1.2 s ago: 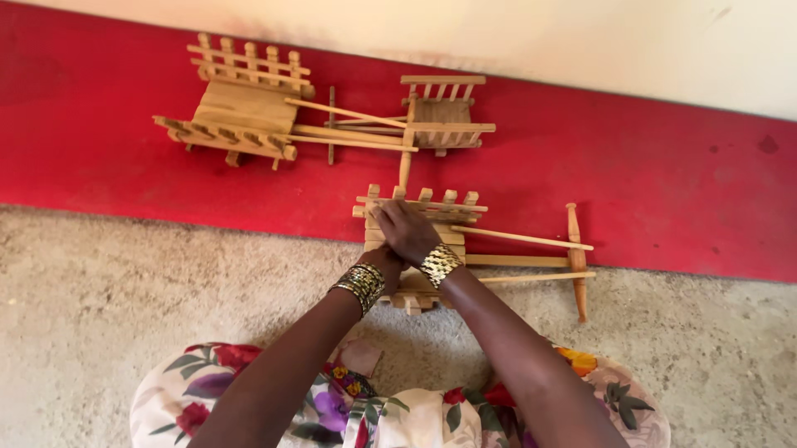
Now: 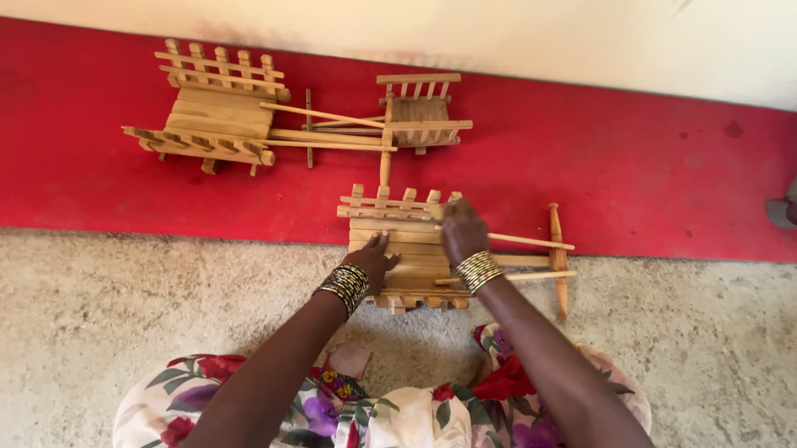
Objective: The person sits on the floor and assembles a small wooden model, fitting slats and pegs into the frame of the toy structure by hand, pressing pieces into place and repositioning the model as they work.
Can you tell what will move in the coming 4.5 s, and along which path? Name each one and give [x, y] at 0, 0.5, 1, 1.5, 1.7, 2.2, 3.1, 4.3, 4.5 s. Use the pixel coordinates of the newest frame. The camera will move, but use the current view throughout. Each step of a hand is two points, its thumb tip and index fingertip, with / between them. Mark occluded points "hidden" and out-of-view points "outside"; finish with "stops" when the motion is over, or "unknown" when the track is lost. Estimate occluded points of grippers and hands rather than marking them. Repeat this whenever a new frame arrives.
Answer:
left hand: [380, 285]/[402, 252] [376, 283]/[401, 256] [380, 289]/[402, 254] [380, 280]/[404, 254] [380, 279]/[394, 262] [380, 284]/[405, 253] [378, 285]/[403, 253] [380, 316]/[397, 292] [378, 325]/[385, 274]
right hand: [452, 217]/[450, 213] [411, 206]/[409, 201] [442, 192]/[442, 192] [405, 193]/[402, 187] [359, 212]/[362, 208] [447, 210]/[445, 210] [421, 220]/[420, 215] [348, 241]/[357, 249] [402, 268]/[408, 269]

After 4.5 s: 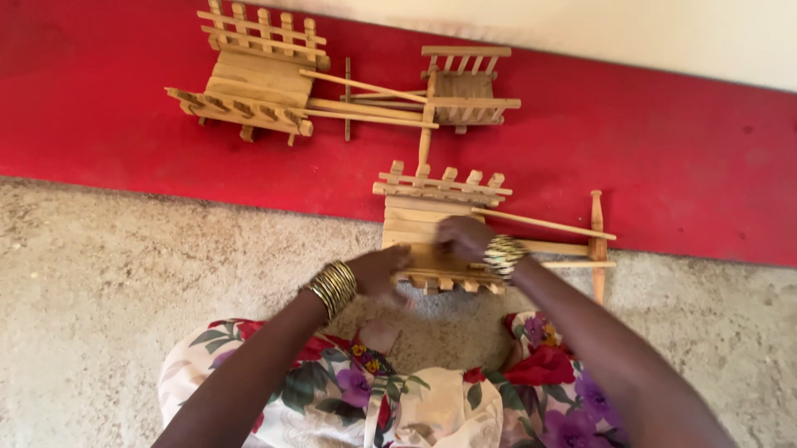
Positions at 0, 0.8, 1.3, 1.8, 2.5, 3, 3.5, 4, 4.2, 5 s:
left hand: [408, 304]/[416, 254] [399, 293]/[393, 272] [390, 281]/[383, 260] [418, 246]/[445, 212] [413, 256]/[440, 220] [407, 249]/[441, 219] [412, 256]/[440, 218] [412, 255]/[442, 218] [411, 245]/[447, 217] [412, 261]/[440, 221]
right hand: [433, 248]/[439, 250] [424, 245]/[424, 247] [403, 243]/[405, 246] [487, 211]/[480, 213] [501, 202]/[495, 200] [568, 219]/[570, 216] [570, 240]/[577, 236] [503, 271]/[519, 265] [578, 249]/[585, 251] [565, 251]/[568, 248]

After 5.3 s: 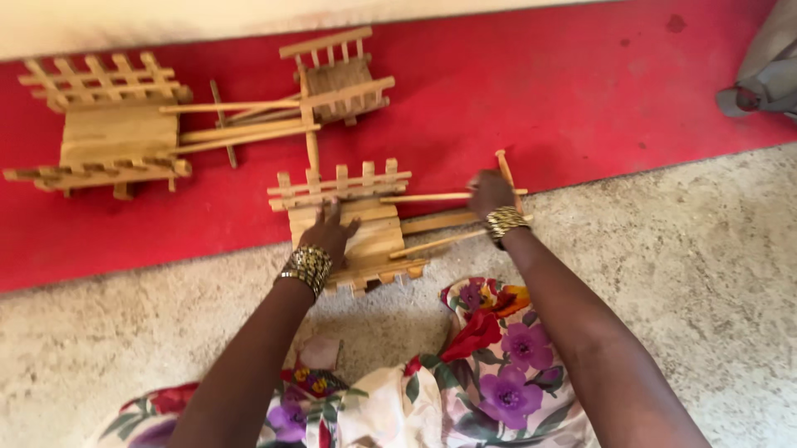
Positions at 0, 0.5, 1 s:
right hand: [471, 185]/[467, 185] [455, 212]/[459, 212] [399, 225]/[400, 218]

